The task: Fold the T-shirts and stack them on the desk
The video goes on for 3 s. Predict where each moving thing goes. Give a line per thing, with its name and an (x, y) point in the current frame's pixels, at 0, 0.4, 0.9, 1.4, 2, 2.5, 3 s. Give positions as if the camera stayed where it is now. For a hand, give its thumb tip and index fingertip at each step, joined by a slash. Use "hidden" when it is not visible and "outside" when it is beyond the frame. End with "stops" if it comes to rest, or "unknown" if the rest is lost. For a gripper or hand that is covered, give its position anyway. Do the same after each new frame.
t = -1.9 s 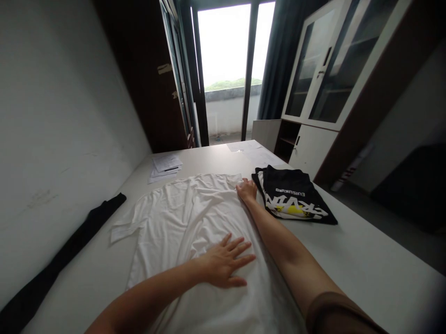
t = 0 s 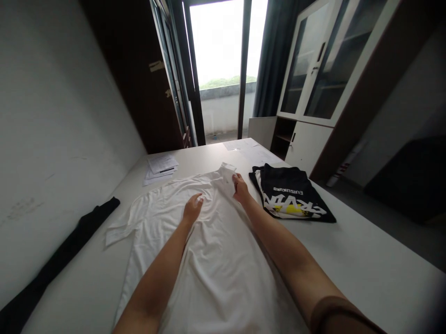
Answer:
white T-shirt: (203, 238) (195, 242) (195, 245) (196, 247) stops
left hand: (203, 200)/(204, 194) (192, 194)/(194, 192) (186, 197)/(188, 195) stops
right hand: (233, 176)/(234, 176) (195, 203)/(194, 201) (193, 220)/(187, 215) (214, 213)/(211, 202) (214, 215)/(211, 207) stops

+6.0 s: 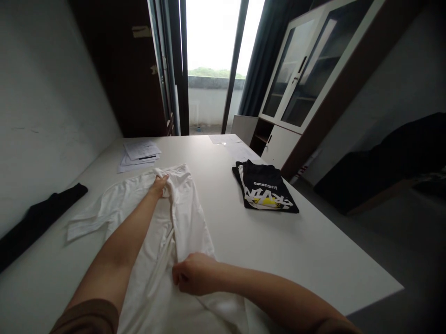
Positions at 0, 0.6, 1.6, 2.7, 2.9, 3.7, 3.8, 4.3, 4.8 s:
white T-shirt: (160, 237) (160, 240) (164, 243) (158, 241) (162, 240) (184, 232) (187, 231) (192, 227) (191, 228)
left hand: (169, 176)/(165, 175) (158, 186)/(155, 177) (185, 219)/(186, 206) (164, 210)/(167, 202) (128, 209)/(129, 202) (114, 210)/(113, 205) (117, 210)/(116, 205) (147, 210)/(151, 205) (209, 273)/(209, 270)
right hand: (181, 286)/(176, 285) outside/(191, 332) (188, 193)/(188, 186) (191, 188)/(183, 183) (191, 188)/(184, 185) (216, 182)/(210, 179) (219, 180)/(213, 178) (220, 178)/(217, 173) (204, 183)/(202, 179)

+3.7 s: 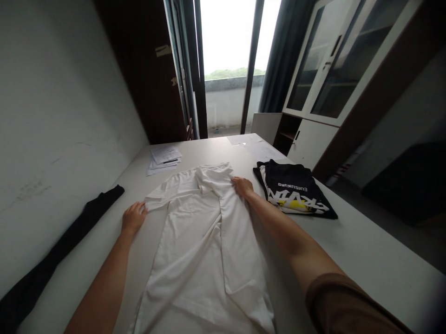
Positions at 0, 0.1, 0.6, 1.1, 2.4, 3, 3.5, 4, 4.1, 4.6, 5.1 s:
white T-shirt: (206, 232) (209, 231) (214, 228) (213, 228) (213, 226) (214, 227) (214, 226) (221, 226) (222, 226) (231, 226) (228, 226)
left hand: (146, 208)/(145, 204) (148, 208)/(146, 204) (172, 208)/(175, 204) (233, 274)/(232, 272) (173, 199)/(172, 194) (165, 190)/(163, 189) (174, 168)/(175, 173) (208, 159)/(208, 163) (212, 156)/(212, 160) (233, 161)/(233, 164) (216, 201)/(214, 201)
right hand: (237, 183)/(230, 180) (240, 181)/(233, 179) (240, 179)/(237, 174) (224, 184)/(222, 180) (224, 190)/(222, 184) (220, 196)/(216, 189) (220, 195)/(216, 189) (221, 194)/(218, 190) (221, 194)/(218, 191) (244, 176)/(238, 174) (231, 183)/(229, 182)

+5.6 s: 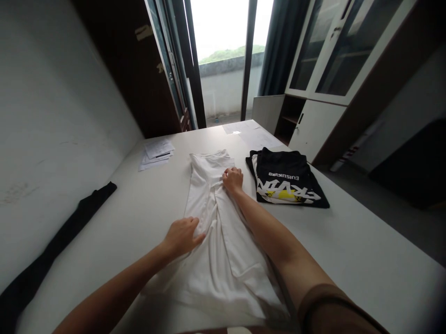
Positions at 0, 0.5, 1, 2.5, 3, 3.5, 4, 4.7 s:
left hand: (204, 234)/(197, 231) (189, 252)/(185, 256) (233, 260)/(225, 263) (193, 241)/(200, 230) (195, 293)/(204, 272) (167, 251)/(186, 247) (189, 283)/(207, 266) (188, 264)/(204, 254)
right hand: (226, 173)/(225, 173) (208, 185)/(204, 182) (208, 180)/(205, 181) (212, 190)/(210, 188) (237, 276)/(225, 255) (255, 300)/(234, 272) (253, 290)/(232, 260) (241, 261)/(247, 269)

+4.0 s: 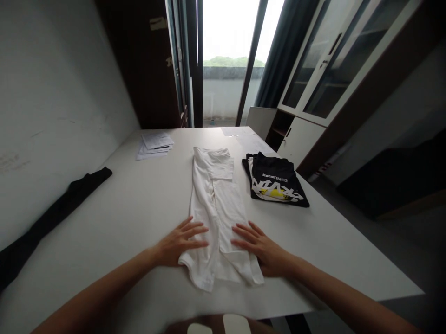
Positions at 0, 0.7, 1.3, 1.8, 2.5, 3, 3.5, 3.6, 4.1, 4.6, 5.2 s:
white T-shirt: (217, 204) (216, 202) (217, 203) (218, 204) (213, 217) (211, 235) (208, 231) (206, 225) (204, 205) stops
left hand: (192, 262)/(210, 246) (191, 246)/(206, 237) (197, 261)/(211, 252) (196, 255)/(210, 244) (187, 279)/(197, 284) (161, 275)/(165, 282) unknown
right hand: (249, 267)/(232, 243) (242, 241)/(245, 250) (242, 264)/(234, 255) (242, 271)/(229, 261) (252, 279)/(232, 278) (261, 243)/(239, 256) (230, 190)/(220, 198) (223, 182)/(218, 187) (221, 165)/(220, 168) (224, 172)/(223, 169) (221, 175)/(219, 169)

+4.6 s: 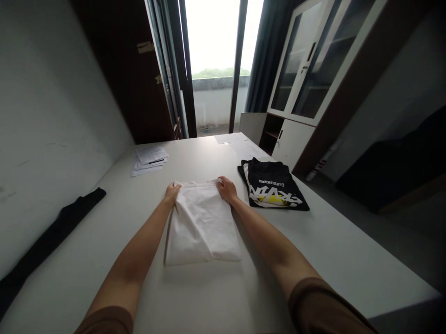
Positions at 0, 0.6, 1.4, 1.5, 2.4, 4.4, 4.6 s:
white T-shirt: (202, 221) (203, 222) (199, 223) (199, 222) (199, 222) (268, 183) (274, 186)
left hand: (182, 186)/(181, 183) (190, 205)/(189, 197) (185, 207)/(180, 199) (185, 207)/(180, 200) (183, 207)/(179, 201) (181, 205)/(180, 197) (175, 205)/(175, 199)
right hand: (220, 182)/(219, 179) (216, 186)/(214, 180) (209, 194)/(212, 190) (216, 191)/(219, 188) (211, 195)/(213, 180) (259, 163)/(260, 158) (261, 173)/(264, 170)

